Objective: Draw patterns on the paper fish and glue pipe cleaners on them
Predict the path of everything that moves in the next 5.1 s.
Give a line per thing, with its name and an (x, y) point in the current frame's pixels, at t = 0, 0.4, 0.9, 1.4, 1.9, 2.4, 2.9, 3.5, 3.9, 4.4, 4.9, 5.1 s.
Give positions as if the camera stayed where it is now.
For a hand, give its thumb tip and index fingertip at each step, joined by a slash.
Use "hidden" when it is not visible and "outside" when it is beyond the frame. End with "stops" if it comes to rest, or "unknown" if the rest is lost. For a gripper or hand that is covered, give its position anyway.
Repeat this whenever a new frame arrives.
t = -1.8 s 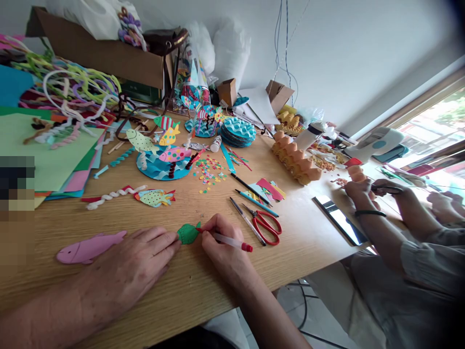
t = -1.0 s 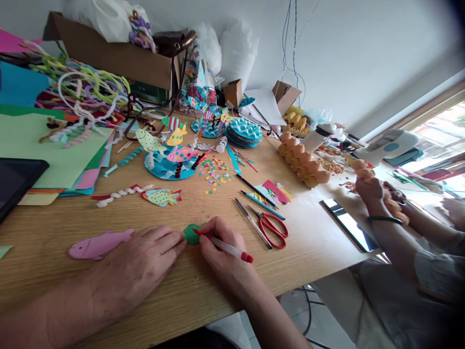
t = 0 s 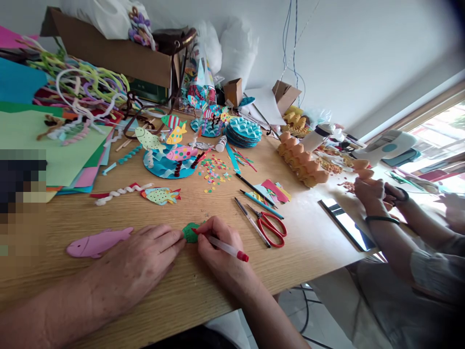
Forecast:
right hand: (202, 237)/(198, 237) (201, 238)/(197, 238) (201, 238)/(198, 239) (202, 238)/(198, 239) (201, 240)/(197, 242) (203, 240)/(198, 242) (202, 241)/(198, 242) (202, 243)/(199, 243) (203, 243)/(200, 243) stops

